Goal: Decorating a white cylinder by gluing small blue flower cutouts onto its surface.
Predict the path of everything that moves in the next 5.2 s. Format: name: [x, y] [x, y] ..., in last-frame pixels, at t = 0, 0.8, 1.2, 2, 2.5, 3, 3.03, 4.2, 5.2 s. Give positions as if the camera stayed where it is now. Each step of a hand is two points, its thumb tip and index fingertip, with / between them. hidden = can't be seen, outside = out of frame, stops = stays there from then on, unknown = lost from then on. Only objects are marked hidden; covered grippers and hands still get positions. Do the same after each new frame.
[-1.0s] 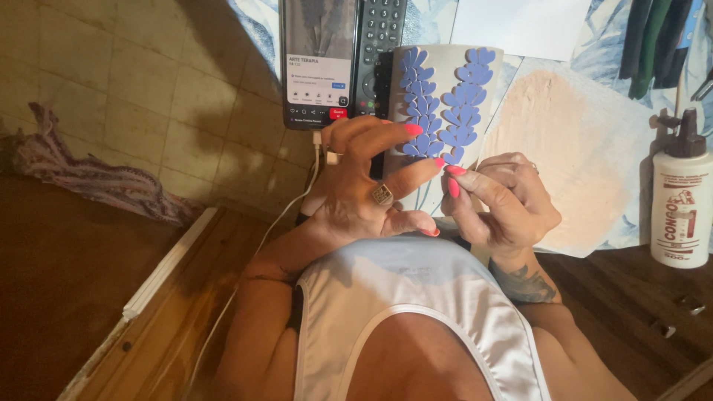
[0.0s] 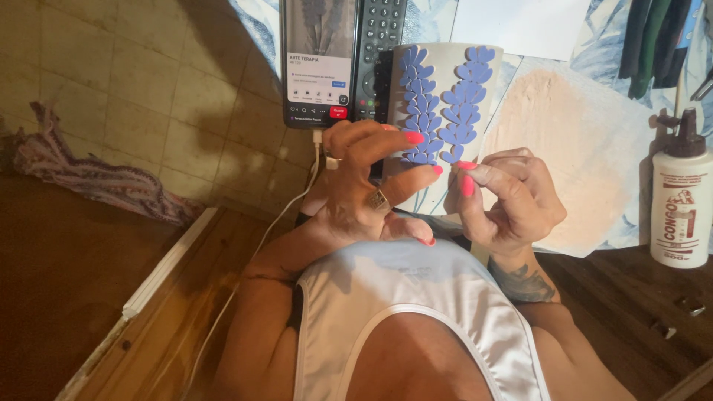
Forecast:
left hand: [430, 245]/[436, 173] [433, 242]/[439, 167] [434, 239]/[440, 161] [431, 236]/[444, 155] [435, 237]/[444, 163] [433, 238]/[442, 163] [433, 238]/[442, 163] [438, 241]/[443, 170] [430, 246]/[439, 160]
right hand: [463, 179]/[468, 172] [459, 181]/[461, 173] [457, 176]/[459, 169] [473, 170]/[469, 165] [475, 172]/[473, 166] [479, 164]/[473, 163] [479, 165]/[473, 163] [470, 175]/[468, 169] [489, 188]/[471, 168]

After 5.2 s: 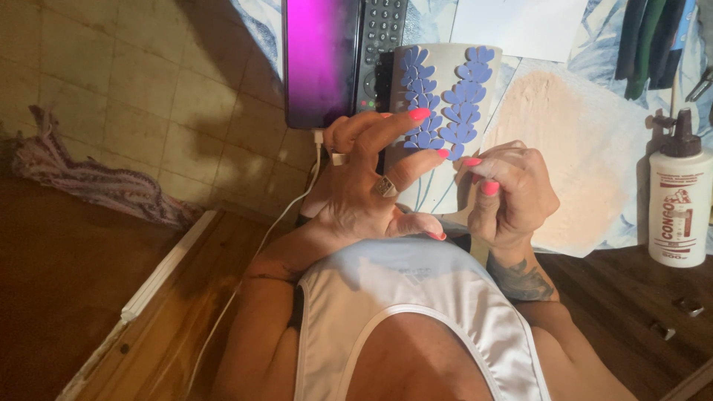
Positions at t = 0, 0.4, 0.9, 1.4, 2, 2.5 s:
right hand: [490, 182]/[471, 164] [487, 181]/[469, 160] [471, 186]/[456, 167] [474, 186]/[462, 168] [471, 183]/[462, 164] [529, 176]/[506, 157]

